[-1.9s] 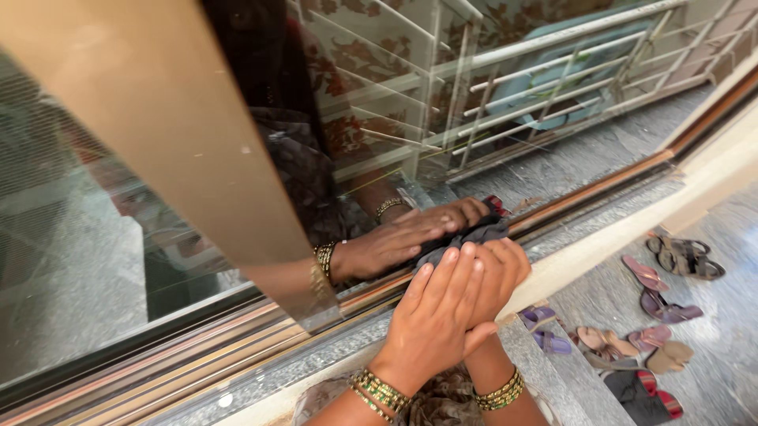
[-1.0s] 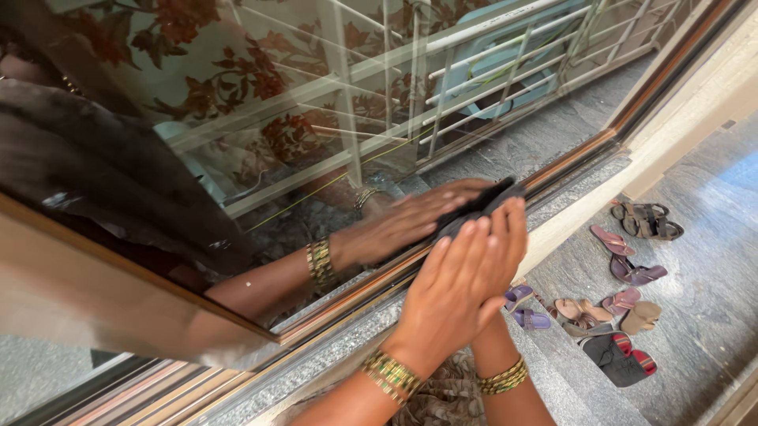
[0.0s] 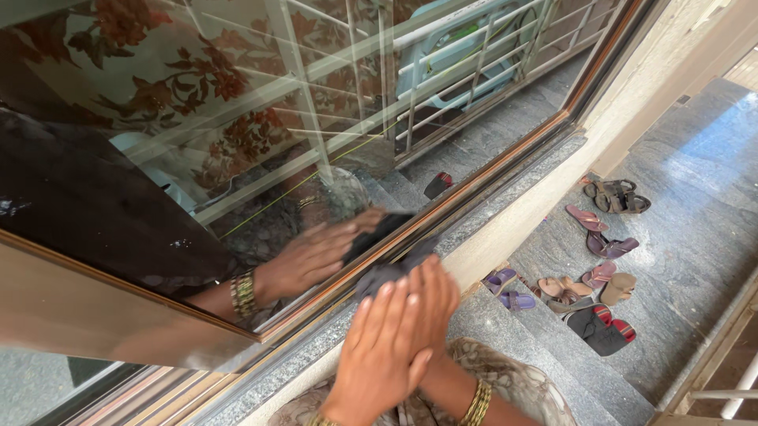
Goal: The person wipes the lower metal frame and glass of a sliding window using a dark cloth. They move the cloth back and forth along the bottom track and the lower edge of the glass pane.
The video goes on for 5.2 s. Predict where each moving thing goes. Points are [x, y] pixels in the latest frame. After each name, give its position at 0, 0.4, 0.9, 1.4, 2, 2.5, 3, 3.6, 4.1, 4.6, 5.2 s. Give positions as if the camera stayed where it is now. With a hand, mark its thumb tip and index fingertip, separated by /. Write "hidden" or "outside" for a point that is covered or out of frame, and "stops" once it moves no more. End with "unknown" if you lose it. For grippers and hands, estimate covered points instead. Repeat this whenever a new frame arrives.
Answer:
dark grey cloth: [397, 272] [488, 202] [438, 228] [458, 208] [433, 218] [388, 252] [478, 187] [400, 250] [439, 224] [469, 197] [386, 254]
left hand: [432, 345]/[412, 289] [495, 281]/[490, 225] [464, 306]/[452, 248] [475, 290]/[472, 228] [456, 299]/[445, 241] [415, 329]/[404, 271] [480, 265]/[488, 203] [429, 329]/[426, 264] [460, 299]/[466, 242] [476, 280]/[488, 224] [426, 327]/[422, 265]
right hand: [386, 302]/[415, 267] [487, 257]/[483, 221] [417, 261]/[446, 230] [433, 228]/[469, 198] [411, 245]/[444, 210] [371, 282]/[397, 245] [474, 252]/[476, 218] [418, 306]/[422, 265] [446, 290]/[444, 260] [470, 255]/[485, 218] [405, 294]/[420, 257]

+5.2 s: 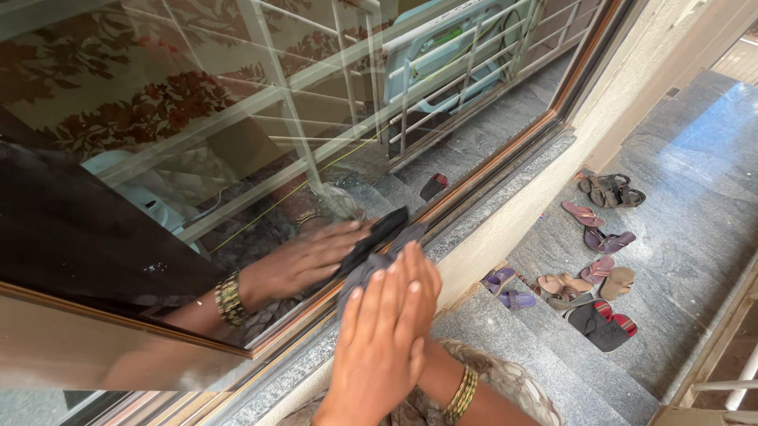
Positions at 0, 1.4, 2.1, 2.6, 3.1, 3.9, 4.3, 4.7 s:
dark grey cloth: [381, 263] [287, 332] [454, 213] [403, 259] [418, 267] [438, 251] [416, 273] [484, 206]
left hand: [423, 335]/[416, 273] [362, 378]/[322, 330] [467, 291]/[470, 230] [427, 345]/[422, 284] [450, 356]/[444, 292] [470, 330]/[469, 271] [457, 360]/[439, 299] [502, 288]/[510, 229]
right hand: [402, 302]/[415, 265] [302, 356]/[307, 323] [449, 255]/[468, 223] [391, 300]/[421, 266] [409, 303]/[428, 274] [430, 286]/[449, 251] [395, 302]/[410, 271] [437, 252]/[465, 222]

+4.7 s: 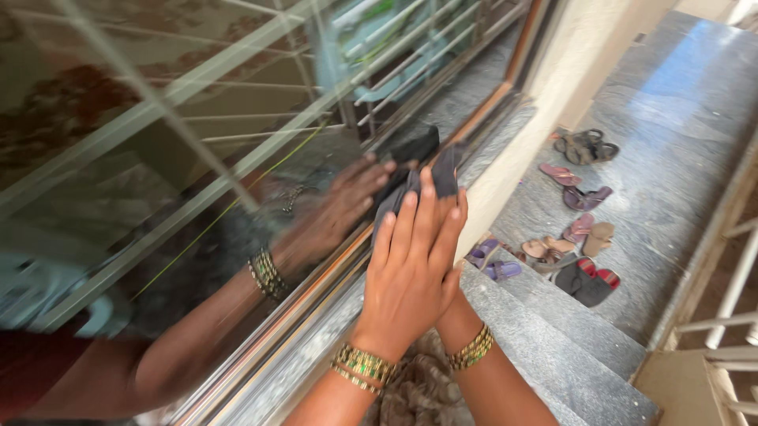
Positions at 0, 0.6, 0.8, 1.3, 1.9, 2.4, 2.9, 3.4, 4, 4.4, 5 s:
dark grey cloth: [424, 186] [508, 50] [513, 53] [546, 55] [470, 146] [446, 169] [475, 139] [342, 311] [399, 245] [373, 251] [345, 294]
left hand: [456, 270]/[454, 207] [516, 186]/[495, 119] [521, 193]/[495, 125] [417, 291]/[408, 226] [309, 355]/[305, 333] [310, 364]/[309, 338] [319, 359]/[318, 334] [312, 372]/[307, 349] [302, 376]/[302, 346] [316, 377]/[297, 346] [339, 379]/[307, 335]
right hand: [380, 243]/[403, 207] [494, 68]/[541, 30] [504, 73]/[539, 31] [537, 87]/[568, 56] [470, 167]/[477, 144] [445, 186]/[457, 163] [470, 160]/[483, 130] [332, 325]/[337, 302] [399, 264]/[399, 235] [364, 292]/[370, 246] [329, 316]/[342, 301]

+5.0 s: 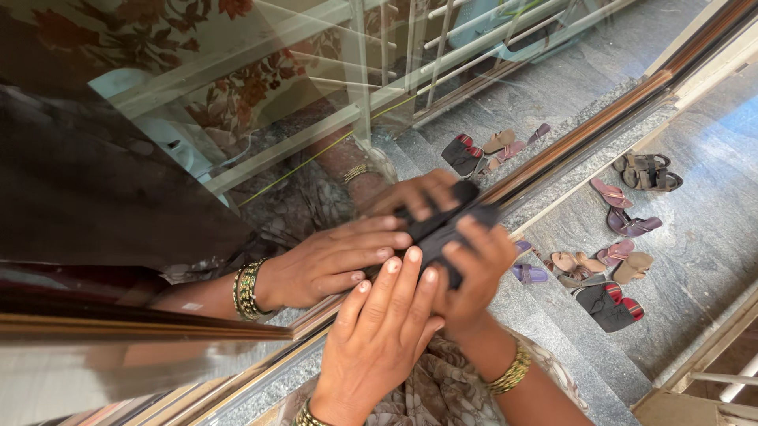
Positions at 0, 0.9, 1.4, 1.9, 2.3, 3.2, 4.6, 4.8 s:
dark grey cloth: [456, 243] [441, 252] [495, 224] [495, 221] [436, 254] [483, 211] [431, 243] [390, 256]
left hand: [436, 320]/[422, 270] [458, 345]/[437, 273] [436, 307]/[421, 260] [443, 312]/[423, 260] [453, 340]/[428, 267] [456, 350]/[429, 279] [433, 354]/[399, 286] [414, 356]/[377, 290]
right hand: [434, 260]/[453, 248] [401, 273]/[420, 262] [477, 239]/[488, 231] [482, 231]/[487, 223] [391, 285]/[403, 265] [466, 219]/[478, 210] [415, 249]/[429, 248] [356, 280]/[375, 271]

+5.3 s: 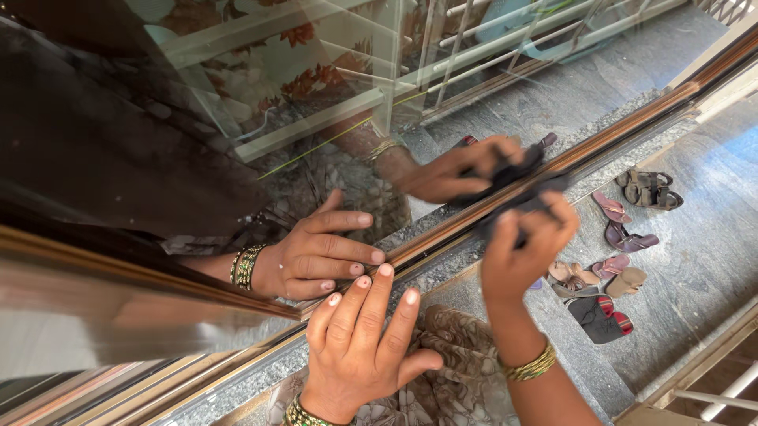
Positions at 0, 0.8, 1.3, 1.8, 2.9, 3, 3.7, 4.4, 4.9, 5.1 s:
dark grey cloth: [521, 209] [370, 270] [437, 239] [459, 231] [515, 203] [552, 186] [411, 272] [574, 195] [464, 261] [443, 267]
left hand: [443, 357]/[411, 287] [410, 395]/[383, 324] [416, 383]/[388, 306] [421, 380]/[389, 307] [429, 366]/[396, 291] [431, 365]/[400, 289] [437, 362]/[408, 286] [437, 317]/[427, 280] [423, 308]/[419, 283] [418, 308]/[412, 291]
right hand: [506, 214]/[515, 217] [344, 304]/[354, 290] [404, 263]/[420, 257] [437, 246]/[451, 239] [502, 212]/[515, 204] [529, 195]/[545, 187] [367, 305]/[385, 291] [561, 214]/[570, 202] [450, 278]/[456, 274] [423, 285]/[428, 282]

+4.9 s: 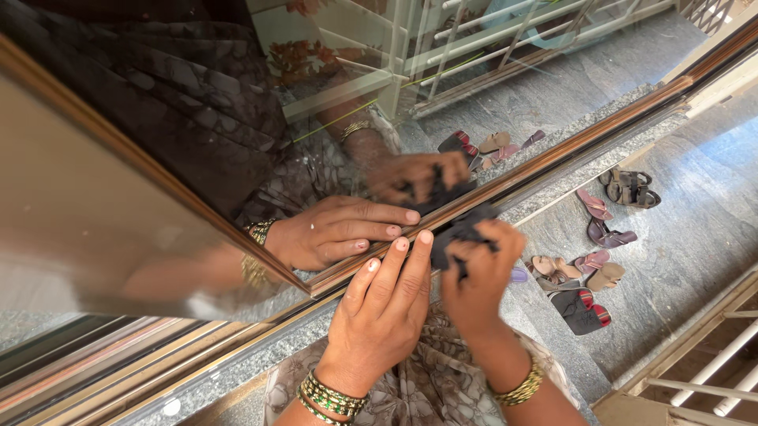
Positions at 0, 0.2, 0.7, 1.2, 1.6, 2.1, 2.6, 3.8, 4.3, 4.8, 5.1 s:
dark grey cloth: [463, 237] [443, 242] [538, 193] [470, 223] [428, 239] [520, 196] [363, 272] [335, 113] outside hidden [350, 156]
left hand: [423, 280]/[419, 256] [419, 280]/[413, 264] [418, 279]/[418, 255] [446, 309]/[433, 256] [433, 325]/[404, 261] [368, 387]/[336, 327] [363, 398]/[340, 340] [400, 334]/[339, 252] [443, 235]/[376, 180] [389, 293]/[333, 243] [317, 322]/[287, 285]
right hand: [449, 254]/[456, 249] [423, 260]/[428, 256] [524, 204]/[534, 201] [454, 244]/[460, 227] [399, 260]/[412, 247] [509, 210]/[521, 190] [346, 282]/[357, 269] [296, 137]/[330, 31] unknown

